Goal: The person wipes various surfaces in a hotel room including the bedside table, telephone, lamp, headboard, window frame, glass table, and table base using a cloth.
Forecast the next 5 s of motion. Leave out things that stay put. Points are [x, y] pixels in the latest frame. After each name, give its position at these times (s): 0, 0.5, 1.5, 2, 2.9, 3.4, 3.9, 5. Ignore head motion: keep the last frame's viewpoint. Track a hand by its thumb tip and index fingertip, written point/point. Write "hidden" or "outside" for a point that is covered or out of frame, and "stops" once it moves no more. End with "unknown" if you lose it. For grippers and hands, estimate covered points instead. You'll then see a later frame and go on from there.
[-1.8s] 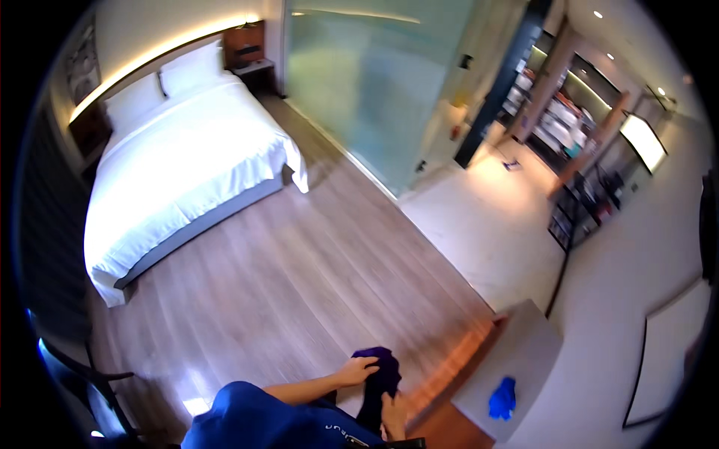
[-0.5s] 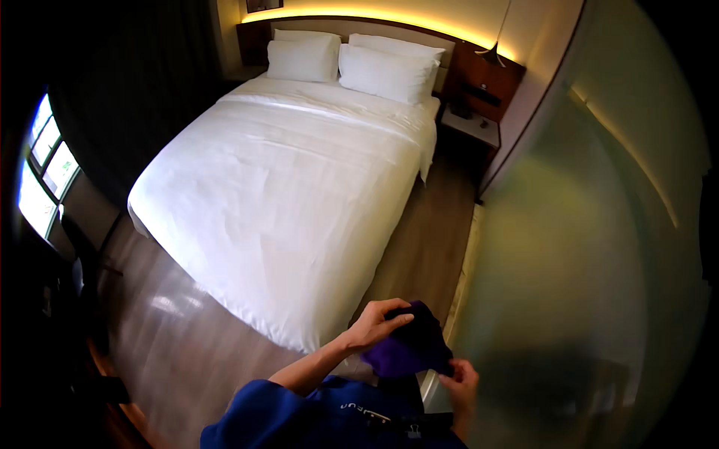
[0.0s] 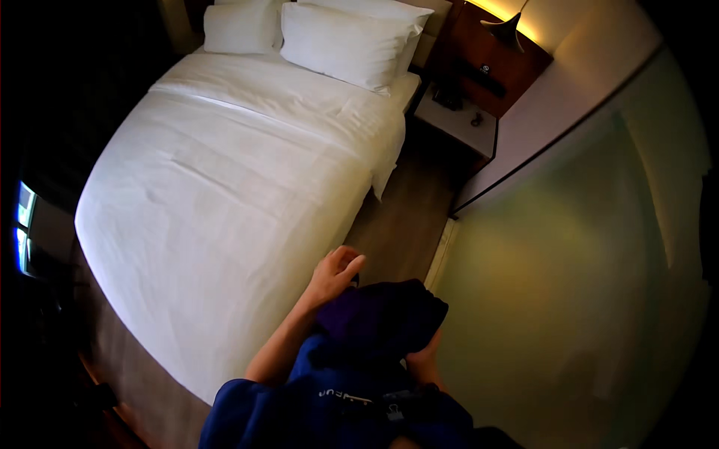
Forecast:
purple cloth: [384, 317] [471, 128] [468, 108] [468, 108] [468, 108] [471, 111] [456, 79] [491, 90]
white duvet: [225, 208] [225, 208] [284, 196] [287, 196] [275, 191] stops
left hand: [369, 265]/[361, 250] [414, 170]/[406, 169] [354, 168]/[353, 174] [353, 174]/[355, 177] [401, 181]/[398, 184] [445, 112]/[443, 109] [448, 99]/[439, 87] [448, 103]/[438, 91]
right hand: [426, 317]/[413, 299] [490, 114]/[479, 113] [405, 111]/[404, 114] [406, 113]/[407, 116] [443, 129]/[446, 120] [473, 124]/[483, 119] [458, 73]/[463, 69] [499, 95]/[498, 82]

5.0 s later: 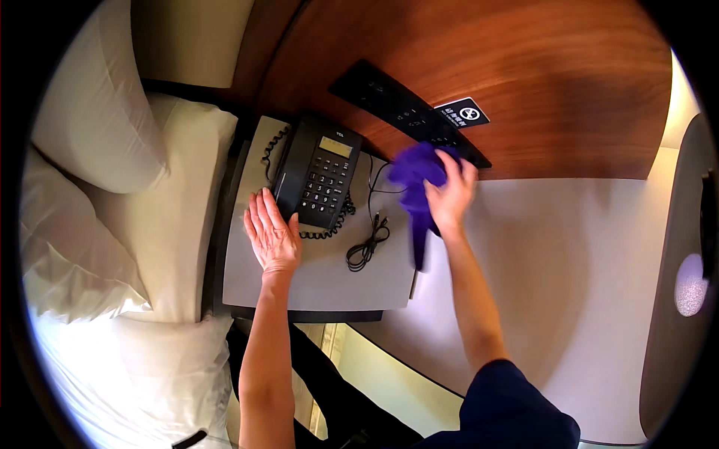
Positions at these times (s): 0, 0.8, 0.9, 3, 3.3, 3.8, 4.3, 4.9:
purple cloth: [419, 182] [294, 178] [293, 173] [271, 223] [357, 253] [388, 281] [333, 319] [413, 374]
black telephone: [318, 174] [318, 174] [318, 174] [358, 192] [343, 185] [321, 184] stops
left hand: [294, 214]/[264, 189] [294, 215]/[270, 190] [296, 214]/[275, 190] [363, 200]/[334, 188] [337, 198]/[318, 180] [282, 214]/[249, 194] [267, 306]/[254, 287] [340, 387]/[325, 365]
right hand: [434, 182]/[443, 154] [310, 143]/[299, 110] [292, 144]/[277, 119] [274, 250]/[275, 217] [297, 236]/[302, 206] [389, 285]/[414, 270] [344, 333]/[342, 317] [412, 367]/[412, 331]

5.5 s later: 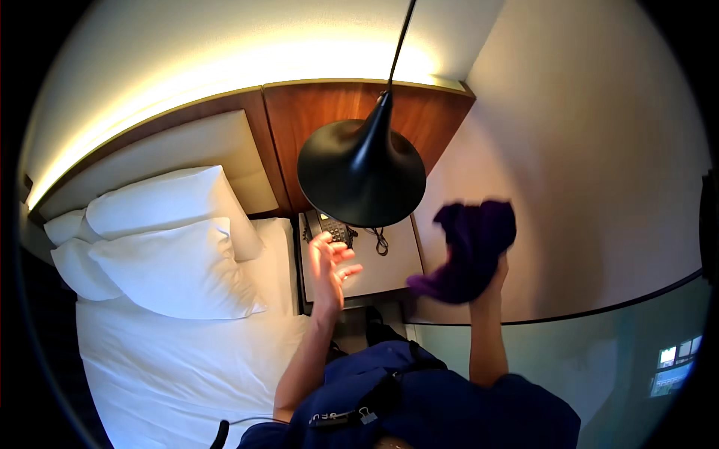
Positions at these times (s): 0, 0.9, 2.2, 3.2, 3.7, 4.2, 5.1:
purple cloth: [470, 249] [337, 197] [365, 205] [303, 77] [203, 103] [93, 152] [82, 174]
black pendant lamp: [362, 168] [279, 206] [312, 198] [399, 159] [392, 128] hidden hidden
left hand: [330, 245]/[337, 236] [250, 254]/[250, 234] [284, 231]/[287, 214] [364, 182]/[374, 178] [272, 151]/[262, 138] [201, 145]/[191, 122] [222, 245]/[205, 228]
right hand: [489, 245]/[470, 224] [337, 179]/[332, 145] [375, 210]/[376, 179] [316, 104]/[309, 66] [197, 124]/[182, 94] [91, 166]/[79, 152] [93, 165]/[81, 165]

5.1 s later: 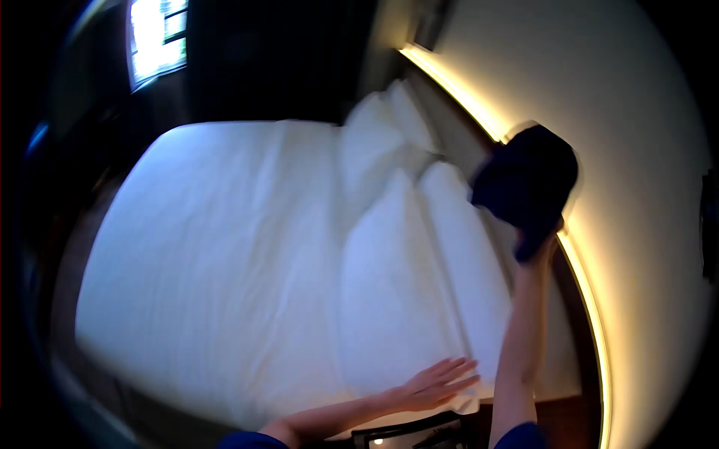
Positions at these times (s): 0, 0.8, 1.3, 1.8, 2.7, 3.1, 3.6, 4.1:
purple cloth: [528, 185] [135, 416] [75, 367] [47, 289] [61, 262] [57, 240] [83, 192] [122, 120]
blue cloth: hidden hidden hidden hidden hidden [48, 256] [97, 169] [155, 117]
left hand: [454, 392]/[474, 374] [122, 421]/[122, 415] [69, 375]/[62, 360] [42, 285]/[45, 278] [45, 299]/[42, 298] [50, 266]/[50, 267] [89, 160]/[91, 159] [124, 112]/[126, 112]
right hand: [545, 211]/[533, 178] [151, 404]/[148, 403] [85, 363]/[86, 369] [51, 289]/[53, 294] [57, 265]/[62, 265] [57, 237]/[60, 238] [84, 189]/[87, 190] [121, 120]/[125, 119]

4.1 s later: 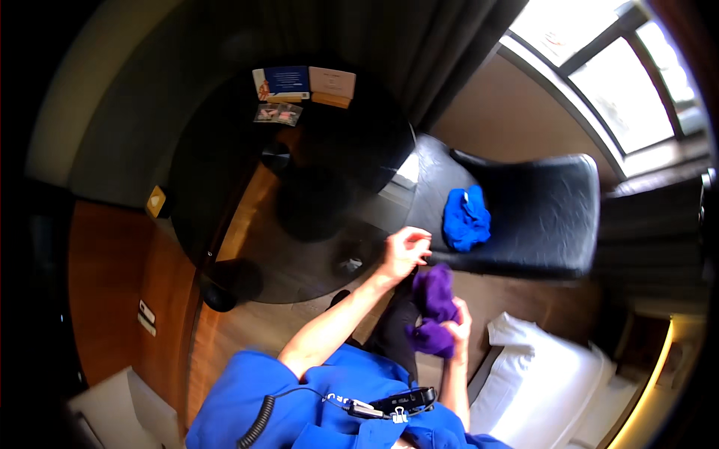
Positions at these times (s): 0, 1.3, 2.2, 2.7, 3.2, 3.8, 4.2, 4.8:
purple cloth: [435, 311] [318, 194] [238, 85] [378, 117] [377, 130] stops
blue sign on wooden base: [282, 83] [282, 83] [277, 85] [278, 89] [279, 92] [266, 89] [255, 88] [421, 184]
pale pink sign on wooden base: [331, 86] [331, 86] [331, 86] [335, 115] [300, 118] [332, 95] [449, 146] [445, 189]
small clear plastic packets: [277, 113] [269, 119] [287, 119] [281, 118] [288, 114] [276, 123] [269, 129] [428, 225]
left hand: [422, 243]/[420, 231] [276, 123]/[253, 117] [286, 119]/[276, 110] [284, 117]/[274, 108] [307, 116]/[271, 98] [294, 106]/[274, 104] [269, 111]/[252, 104] [419, 215]/[410, 206]
right hand: [437, 322]/[439, 298] [357, 213]/[335, 185] [269, 89]/[250, 86] [379, 140]/[376, 119] [326, 163]/[317, 123] [332, 135]/[332, 125] [434, 177]/[438, 170] [466, 225]/[465, 215]

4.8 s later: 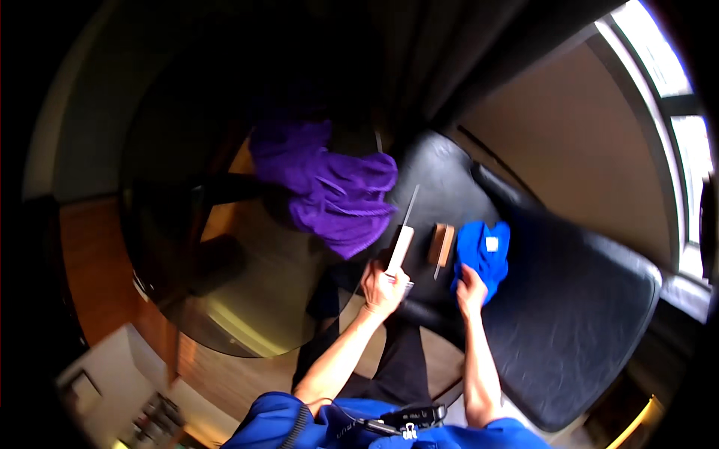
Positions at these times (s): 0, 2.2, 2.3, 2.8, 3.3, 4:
purple cloth: [328, 185] [252, 84] [234, 228] [262, 322] [289, 297] [389, 413]
small clear plastic packets: [401, 287] [377, 289] stops
left hand: [394, 271]/[383, 257] [265, 356]/[279, 347] [267, 350]/[282, 342] [279, 363]/[295, 357] [319, 376]/[331, 369] [348, 366]/[353, 355]
right hand: [463, 279]/[465, 265] [268, 111]/[268, 94] [268, 259]/[250, 247] [278, 324]/[270, 316] [304, 340]/[300, 328] outside/[396, 410]

